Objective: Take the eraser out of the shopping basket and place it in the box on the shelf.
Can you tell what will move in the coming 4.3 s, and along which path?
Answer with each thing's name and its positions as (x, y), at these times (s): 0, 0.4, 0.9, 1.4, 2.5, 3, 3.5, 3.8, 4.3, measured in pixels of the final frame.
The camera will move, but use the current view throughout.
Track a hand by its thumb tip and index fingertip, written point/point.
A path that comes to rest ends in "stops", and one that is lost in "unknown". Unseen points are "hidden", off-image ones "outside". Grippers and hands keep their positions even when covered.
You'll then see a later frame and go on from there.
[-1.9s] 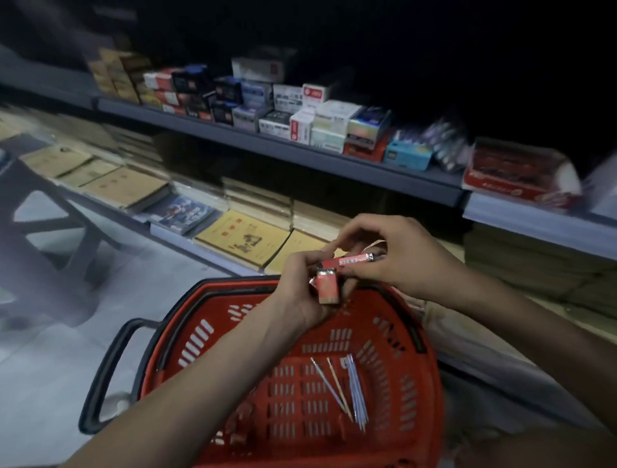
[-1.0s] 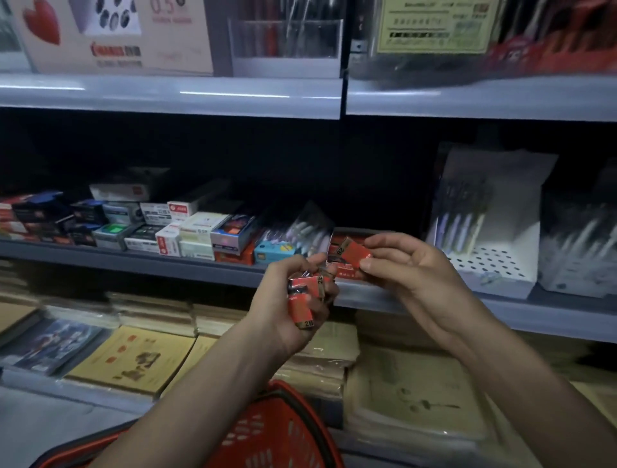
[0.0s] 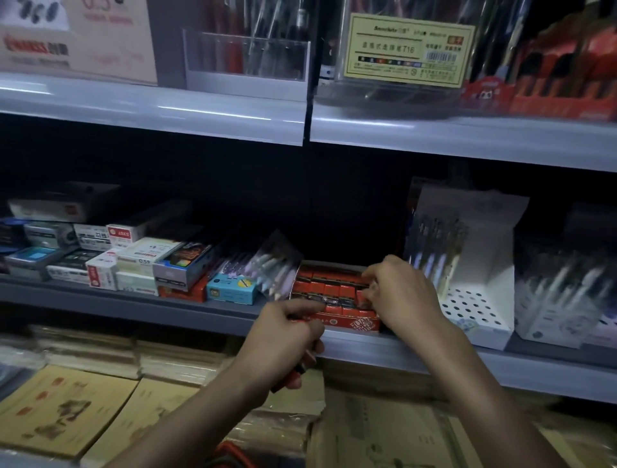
small red-sleeved eraser: hidden hidden (307, 325) (297, 338) (299, 297) (300, 303) (303, 299) hidden hidden
small red-sleeved eraser: hidden hidden hidden hidden hidden hidden (288, 346) (304, 330) (322, 311)
small red-sleeved eraser: hidden hidden (295, 340) (292, 355) hidden hidden (274, 356) (290, 341) (291, 358)
small red-sleeved eraser: hidden hidden (281, 364) (274, 380) hidden hidden (253, 383) (274, 368) (273, 387)
left hand: (316, 322)/(324, 295) (316, 325)/(323, 295) (318, 309)/(328, 306) (290, 298)/(322, 323) (292, 319)/(289, 287) (294, 319)/(288, 287) (281, 309)/(298, 316) (297, 294)/(328, 321) (313, 318)/(335, 330)
right hand: (364, 283)/(361, 273) (368, 302)/(360, 306) (340, 290)/(319, 284) (307, 335)/(288, 313) (301, 299)/(299, 287) (309, 305)/(301, 303) (344, 275)/(315, 270) (312, 327)/(295, 317) (333, 308)/(332, 295)

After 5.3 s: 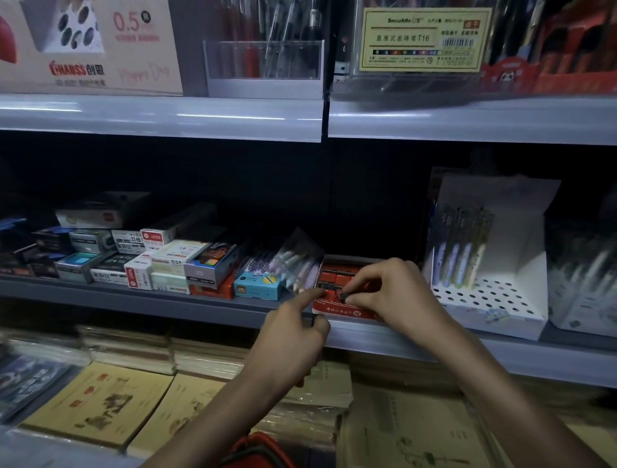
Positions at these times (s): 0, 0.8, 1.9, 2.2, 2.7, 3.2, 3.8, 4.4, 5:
small red-sleeved eraser: hidden hidden hidden (318, 321) (351, 291) (368, 291) (355, 298) hidden hidden
small red-sleeved eraser: hidden hidden hidden (306, 344) (320, 355) hidden hidden hidden (333, 340)
left hand: (323, 313)/(323, 276) (321, 316)/(322, 277) (309, 290)/(321, 282) (304, 271)/(353, 301) (322, 277)/(364, 313) (341, 300)/(348, 286) (338, 306)/(347, 286) (339, 301)/(348, 284) (310, 265)/(372, 301)
right hand: (343, 299)/(343, 290) (364, 294)/(335, 286) (350, 278)/(331, 266) (334, 298)/(320, 300) (358, 300)/(356, 290) (364, 292)/(365, 280) (376, 300)/(351, 299) (359, 293)/(352, 281) (347, 308)/(337, 309)

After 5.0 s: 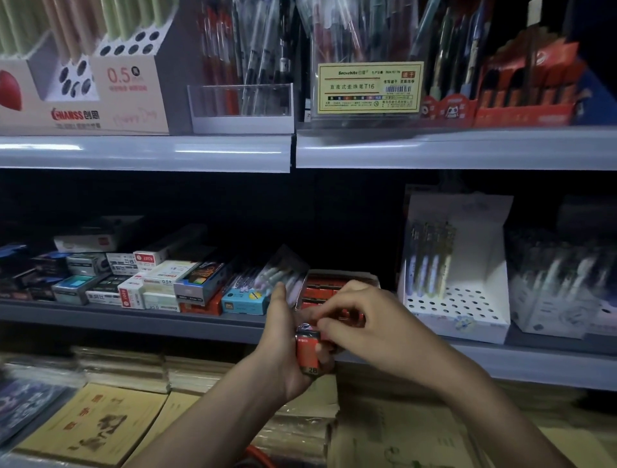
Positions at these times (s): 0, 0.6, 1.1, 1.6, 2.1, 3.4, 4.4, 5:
small red-sleeved eraser: (308, 349) (326, 311) (359, 300) (361, 301) (359, 279) (353, 312) hidden (354, 311)
small red-sleeved eraser: hidden (313, 342) hidden hidden hidden hidden (328, 321) (374, 299)
left hand: (288, 281)/(345, 312) (303, 288)/(336, 311) (312, 315)/(324, 301) (313, 326)/(324, 307) (311, 327)/(324, 307) (317, 326)/(326, 319) (309, 280)/(357, 299) (335, 327)/(338, 301)
right hand: (318, 319)/(310, 320) (336, 299)/(336, 299) (365, 284)/(366, 287) (363, 285)/(362, 285) (364, 277)/(360, 263) (346, 307)/(347, 307) (317, 338)/(319, 321) (388, 300)/(369, 292)

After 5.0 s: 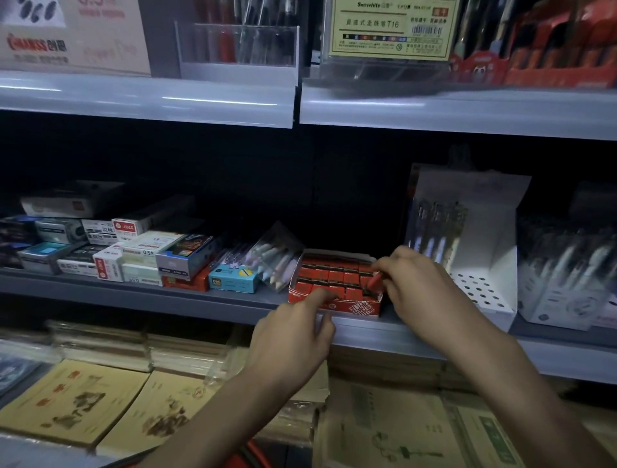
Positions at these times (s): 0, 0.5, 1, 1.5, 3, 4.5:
small red-sleeved eraser: (375, 281) (367, 289) (367, 295) (368, 294) hidden hidden
left hand: (332, 308)/(337, 281) (329, 309)/(335, 287) (330, 305)/(335, 285) (331, 303)/(337, 287) (296, 304)/(307, 278) outside/(115, 400)
right hand: (390, 283)/(371, 274) (375, 292)/(365, 290) (389, 303)/(364, 297) (367, 291)/(368, 298) (314, 247)/(313, 243) outside/(175, 394)

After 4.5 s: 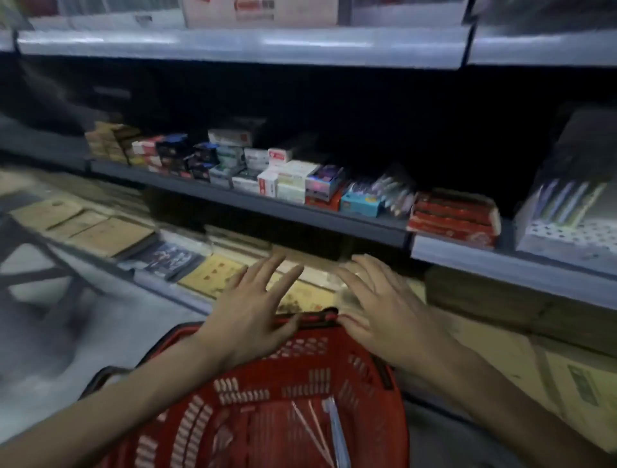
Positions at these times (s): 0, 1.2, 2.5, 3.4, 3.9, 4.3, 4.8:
small red-sleeved eraser: hidden (206, 416) (206, 416) (206, 416) (211, 416) (215, 417) (220, 417)
small red-sleeved eraser: hidden hidden outside outside (274, 452) (269, 436) (262, 416)
left hand: (303, 313)/(299, 263) (180, 436)/(179, 434) (191, 392)/(199, 390) (220, 430)/(225, 436) unknown
right hand: (337, 316)/(337, 266) outside/(205, 456) (229, 411)/(231, 399) (272, 445)/(257, 422) unknown

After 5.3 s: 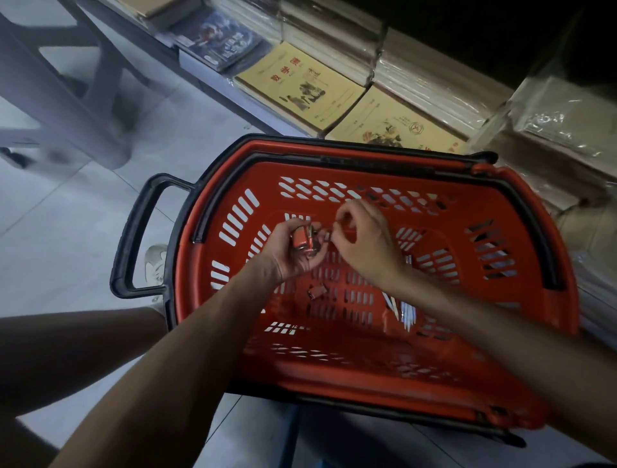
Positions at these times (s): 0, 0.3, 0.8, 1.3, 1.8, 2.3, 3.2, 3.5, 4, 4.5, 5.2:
small red-sleeved eraser: (302, 237) (285, 222) (308, 225) hidden hidden hidden hidden hidden hidden hidden hidden
small red-sleeved eraser: (317, 291) (315, 289) (351, 247) hidden hidden hidden hidden hidden hidden hidden hidden
small red-sleeved eraser: (313, 241) (298, 227) (310, 234) hidden hidden hidden hidden hidden hidden hidden outside
left hand: (313, 223)/(323, 226) (303, 214)/(314, 210) (326, 217)/(336, 204) outside outside outside unknown
right hand: (333, 228)/(336, 223) (321, 292)/(316, 277) (346, 251)/(345, 240) outside unknown

